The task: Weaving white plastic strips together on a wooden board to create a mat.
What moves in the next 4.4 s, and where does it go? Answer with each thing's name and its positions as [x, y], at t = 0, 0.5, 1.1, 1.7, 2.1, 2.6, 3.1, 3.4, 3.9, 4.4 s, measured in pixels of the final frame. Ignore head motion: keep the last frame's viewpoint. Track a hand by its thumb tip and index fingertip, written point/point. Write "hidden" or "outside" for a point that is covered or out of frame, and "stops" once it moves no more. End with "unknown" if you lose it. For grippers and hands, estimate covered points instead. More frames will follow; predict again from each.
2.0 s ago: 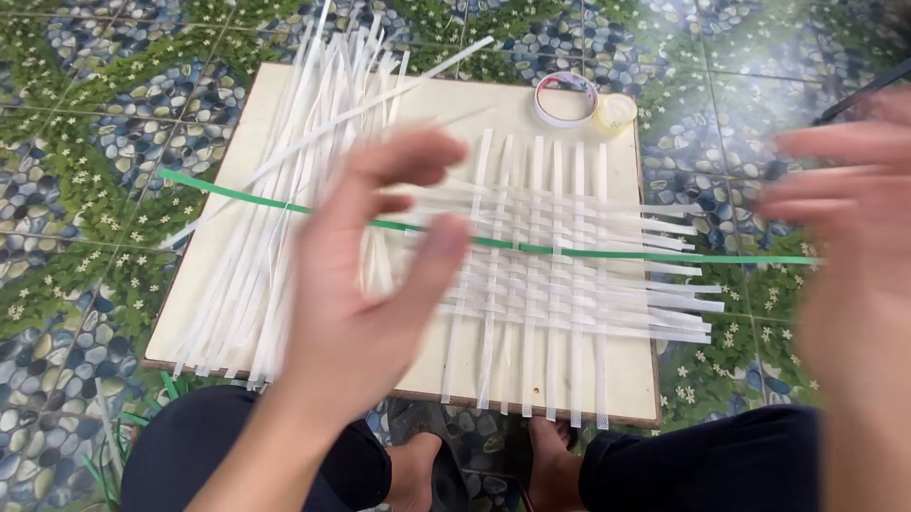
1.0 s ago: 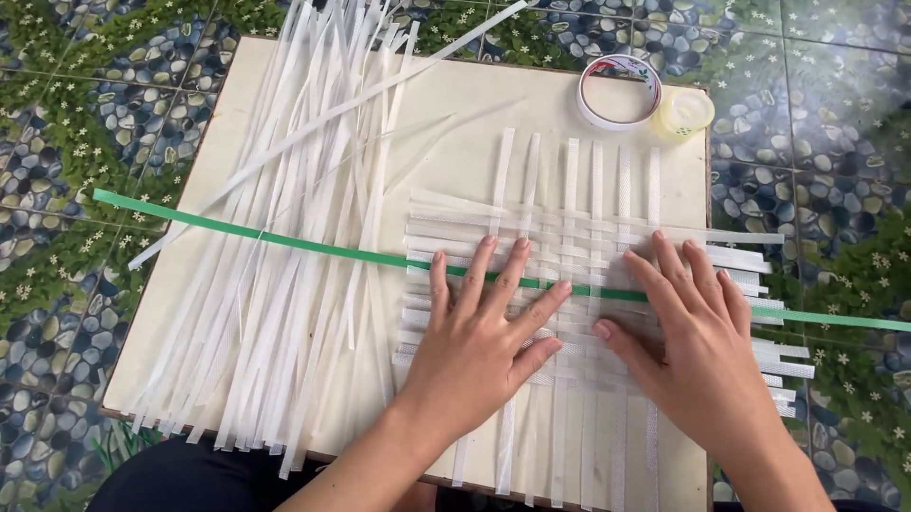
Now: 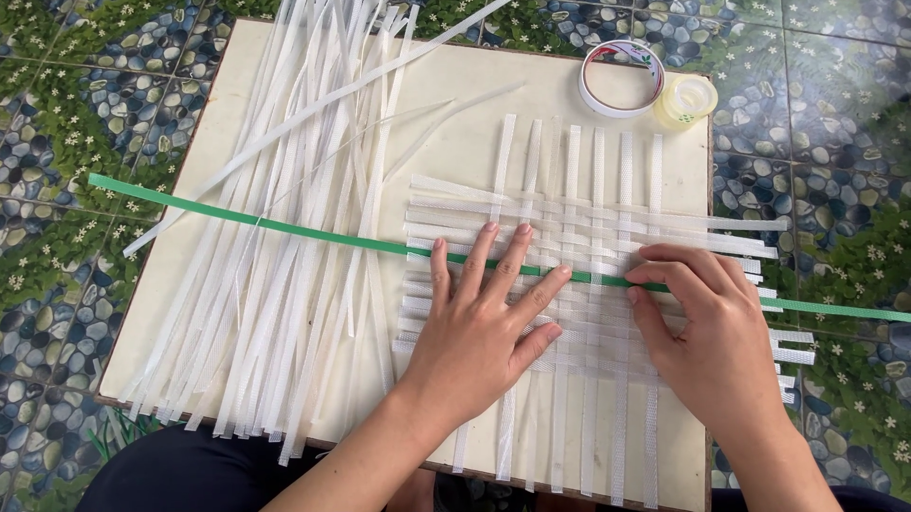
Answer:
left hand: [560, 329]/[569, 270] [561, 326]/[567, 270] [564, 282]/[560, 272] [545, 264]/[559, 270] [538, 279]/[557, 283] [529, 366]/[543, 286] [525, 368]/[529, 294] [522, 365]/[527, 290] [522, 367]/[534, 287] [527, 374]/[526, 290]
right hand: [641, 291]/[630, 281] [639, 289]/[628, 282] [642, 286]/[629, 276] [644, 284]/[632, 277] [645, 284]/[635, 279] [900, 275]/[907, 292] [775, 317]/[782, 318] [605, 391]/[601, 307] [602, 381]/[592, 297] [615, 372]/[636, 264]

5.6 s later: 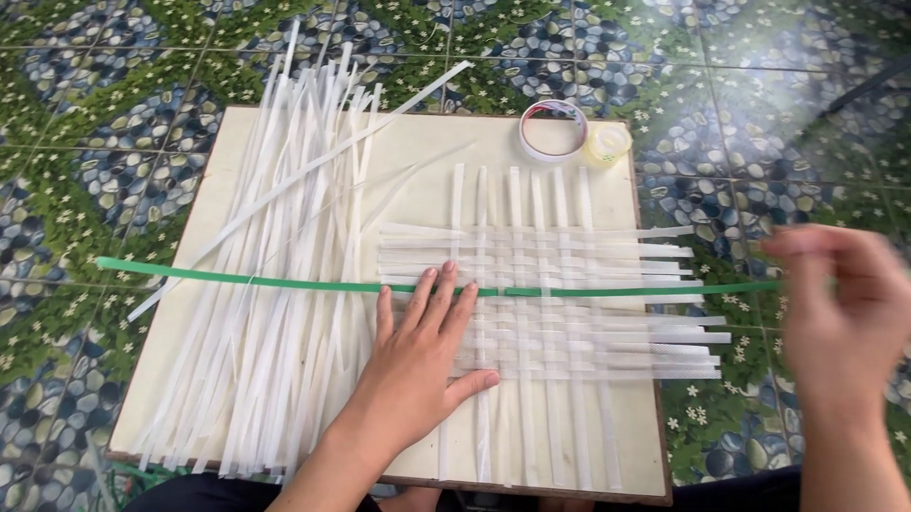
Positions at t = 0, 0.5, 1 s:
right hand: [792, 245]/[785, 252] [718, 315]/[703, 321] [805, 275]/[750, 303]

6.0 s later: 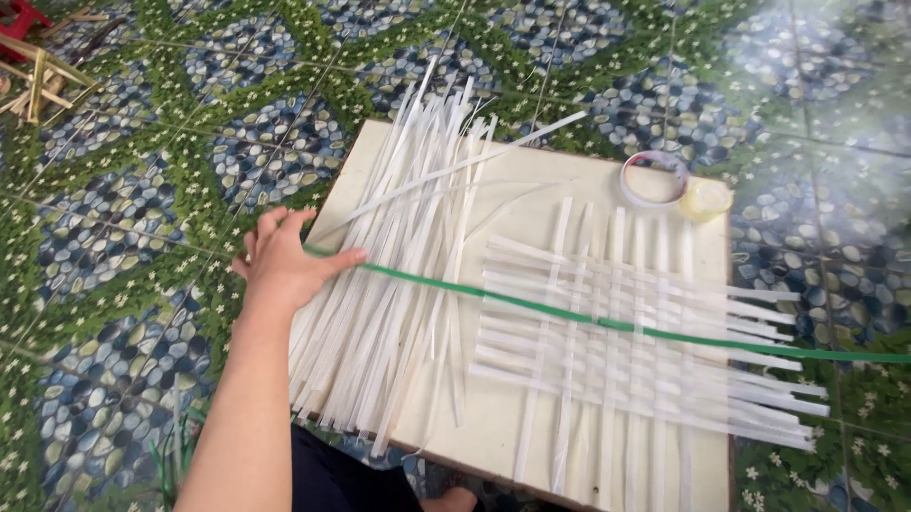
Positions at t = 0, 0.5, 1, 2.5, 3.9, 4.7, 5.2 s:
left hand: [361, 251]/[310, 219] [324, 220]/[288, 213] [259, 209]/[260, 206] [578, 413]/[593, 365] [582, 412]/[578, 274] stops

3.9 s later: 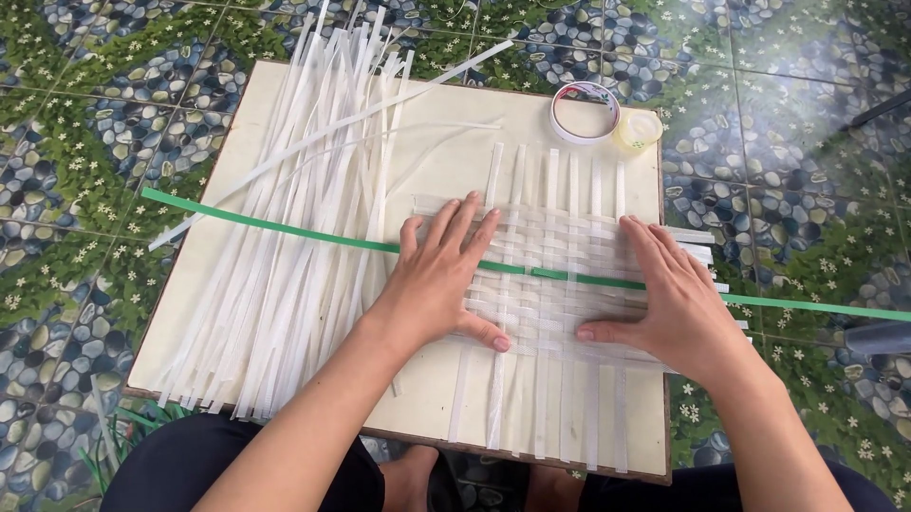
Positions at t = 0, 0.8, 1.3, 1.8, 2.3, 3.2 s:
left hand: [509, 354]/[496, 212] [509, 351]/[494, 219] [508, 349]/[494, 218] [497, 336]/[476, 228] [414, 273]/[406, 275] [530, 358]/[539, 311]
right hand: [579, 334]/[624, 220] [580, 338]/[624, 223] [580, 344]/[613, 235] [654, 297]/[660, 254] [751, 294]/[754, 341] [734, 310]/[728, 314]

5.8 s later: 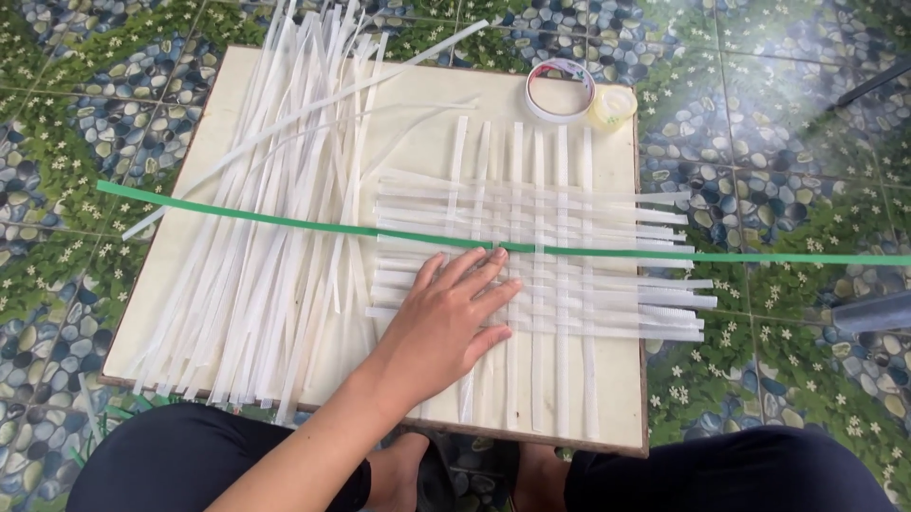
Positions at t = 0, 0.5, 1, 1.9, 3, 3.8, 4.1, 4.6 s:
woven white strip mat: [521, 256] [521, 253] [523, 258] [516, 254] [524, 295] [543, 310] [544, 310] [546, 290]
left hand: [509, 333]/[516, 290] [506, 329]/[518, 279] [502, 332]/[519, 286] [459, 454]/[484, 308] [489, 444]/[491, 396] [497, 442]/[496, 406] [379, 316]/[394, 305] [352, 207]/[255, 120]

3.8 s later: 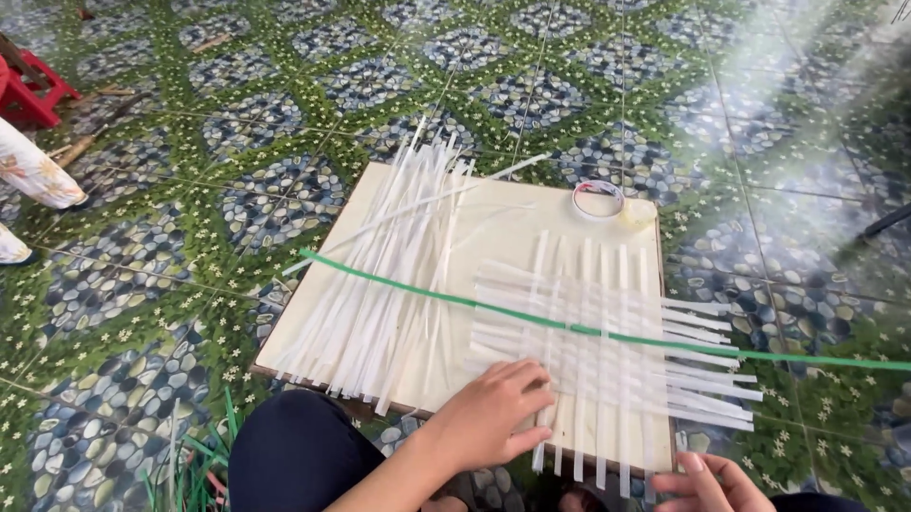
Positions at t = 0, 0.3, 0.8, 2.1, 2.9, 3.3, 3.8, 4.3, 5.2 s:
woven white strip mat: [584, 337] [584, 335] [586, 328] [588, 322] [582, 317] [563, 314] [555, 330] [556, 320] [552, 311]
bundle of loose white strips: [387, 270] [387, 270] [381, 264] [377, 251] stops
left hand: [547, 434]/[546, 410] [468, 327]/[476, 325] [444, 266]/[389, 204] [416, 255]/[365, 214] [472, 330]/[452, 315] [469, 348]/[459, 321] [522, 363]/[512, 340] [615, 378]/[608, 329] [610, 376]/[617, 341]
right hand: [686, 454]/[671, 457] [700, 441]/[689, 429] [599, 425]/[624, 383] [599, 426]/[618, 381] [751, 399]/[781, 393] [730, 392]/[736, 385] [742, 389]/[724, 388] [812, 395]/[717, 358] [732, 371]/[671, 314]

